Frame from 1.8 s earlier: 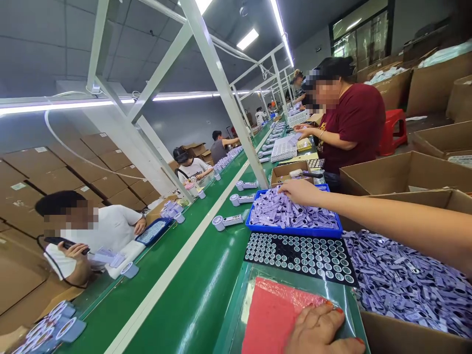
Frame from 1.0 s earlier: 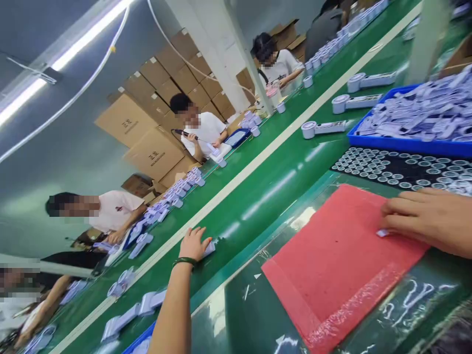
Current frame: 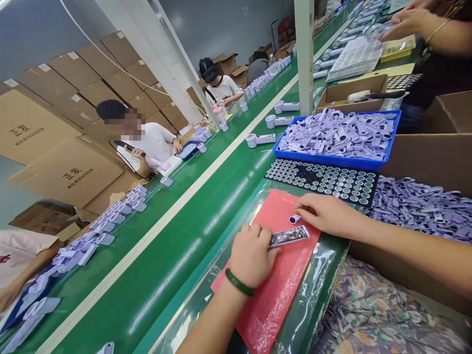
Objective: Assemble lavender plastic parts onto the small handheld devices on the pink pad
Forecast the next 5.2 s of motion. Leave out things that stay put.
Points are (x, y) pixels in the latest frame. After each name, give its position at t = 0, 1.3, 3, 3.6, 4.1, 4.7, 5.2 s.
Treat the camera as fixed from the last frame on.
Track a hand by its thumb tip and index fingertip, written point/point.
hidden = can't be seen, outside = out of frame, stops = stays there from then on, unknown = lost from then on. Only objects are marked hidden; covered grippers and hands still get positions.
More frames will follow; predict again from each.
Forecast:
lavender handheld device: (286, 237) (277, 235) (300, 242) (222, 178) stops
lavender handheld device: hidden (131, 326) (131, 326) hidden hidden (233, 248) (275, 233)
small lavender plastic cover: (295, 218) (276, 236) (290, 246) hidden hidden hidden hidden
small lavender plastic cover: hidden hidden hidden hidden (291, 204) (290, 213) (279, 237)
left hand: (277, 247)/(269, 236) (276, 242)/(276, 238) (274, 258)/(279, 248) (197, 220)/(205, 202) unknown
right hand: (299, 209)/(298, 214) (282, 234)/(279, 236) (299, 246)/(282, 228) (335, 130)/(324, 130) (295, 202)/(299, 201) (289, 211)/(287, 210) (284, 235)/(283, 234)

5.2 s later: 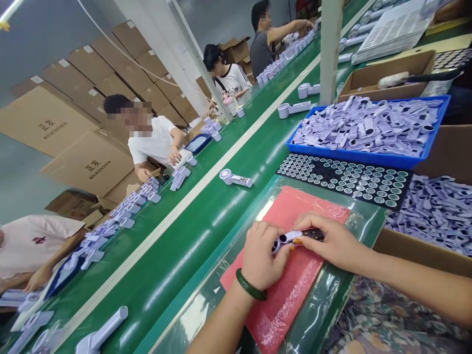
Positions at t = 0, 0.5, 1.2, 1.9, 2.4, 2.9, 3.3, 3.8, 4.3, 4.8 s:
lavender handheld device: (289, 239) (294, 234) (316, 245) (229, 188) (221, 184) stops
lavender handheld device: (103, 331) (103, 331) (103, 331) hidden hidden (140, 285) (291, 244) (284, 249) (303, 266) (298, 265)
small lavender plastic cover: (290, 237) (294, 238) (304, 246) hidden hidden hidden hidden hidden hidden hidden
small lavender plastic cover: hidden hidden hidden hidden hidden (294, 220) (300, 217) (286, 247) (302, 261) (299, 261)
left hand: (293, 246)/(288, 236) (292, 244)/(294, 237) (295, 258)/(302, 254) (212, 200)/(221, 193) unknown
right hand: (296, 236)/(294, 235) (300, 236)/(294, 237) (304, 252)/(290, 247) (349, 177)/(332, 171) (319, 131)/(315, 135) (301, 222)/(289, 221) (309, 216)/(304, 220) (289, 239)/(298, 247) (304, 266)/(287, 253) (304, 268)/(286, 254)

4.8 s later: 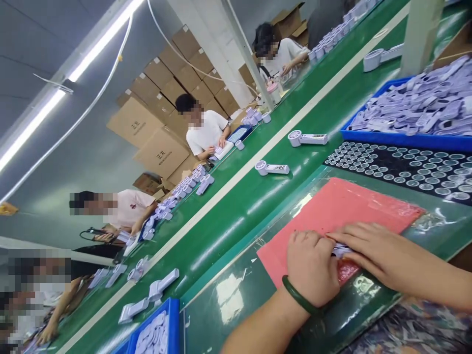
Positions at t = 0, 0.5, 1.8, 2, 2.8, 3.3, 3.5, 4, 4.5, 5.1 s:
lavender handheld device: (339, 251) (332, 228) (270, 174) stops
lavender handheld device: (164, 284) (164, 284) (164, 284) (191, 275) (275, 245) (326, 228) (320, 225) (339, 234) (330, 228) (249, 179)
small lavender plastic cover: (341, 250) (322, 232) hidden hidden hidden hidden hidden hidden hidden hidden
small lavender plastic cover: hidden hidden (332, 215) (333, 217) (334, 222) (335, 227) (327, 228) (335, 245) (317, 233) hidden
left hand: (337, 262)/(338, 251) (311, 236)/(315, 230) unknown
right hand: (346, 258)/(327, 242) (386, 206)/(365, 195) (336, 211)/(332, 215) unknown

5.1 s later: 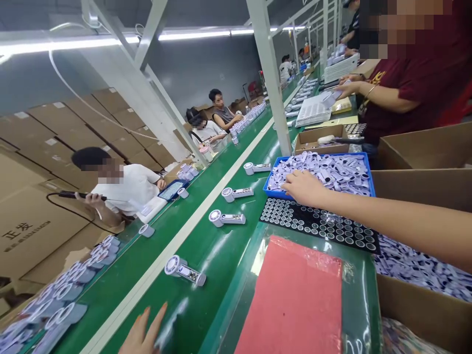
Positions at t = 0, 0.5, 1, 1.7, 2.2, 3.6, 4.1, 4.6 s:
lavender handheld device: hidden hidden hidden outside outside (162, 307) stops
small lavender plastic cover: hidden (278, 202) (296, 275) (298, 341) (292, 349) hidden hidden hidden
small lavender plastic cover: hidden hidden (284, 253) (277, 289) (277, 289) (276, 293) (268, 290) (268, 289)
right hand: (289, 191)/(287, 190) (283, 202)/(283, 204) (299, 266)/(285, 259) (300, 319)/(296, 326) (293, 341)/(300, 348) (280, 292)/(273, 292) (271, 288)/(266, 290) (272, 283)/(266, 285)

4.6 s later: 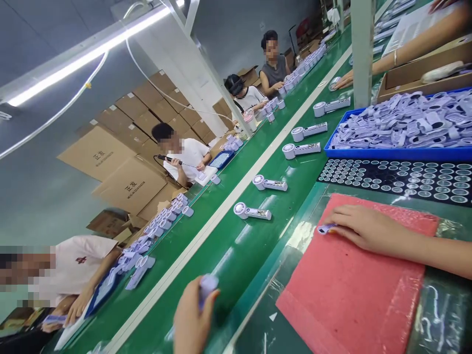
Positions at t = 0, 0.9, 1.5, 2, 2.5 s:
lavender handheld device: hidden (360, 264) (372, 260) (381, 270) (382, 271)
small lavender plastic cover: (327, 228) (356, 262) (366, 259) (381, 267) (373, 276)
right hand: (331, 224)/(322, 227) (353, 249)/(364, 256) (371, 258)/(361, 255) (380, 271)/(359, 264) (403, 279)/(362, 252)

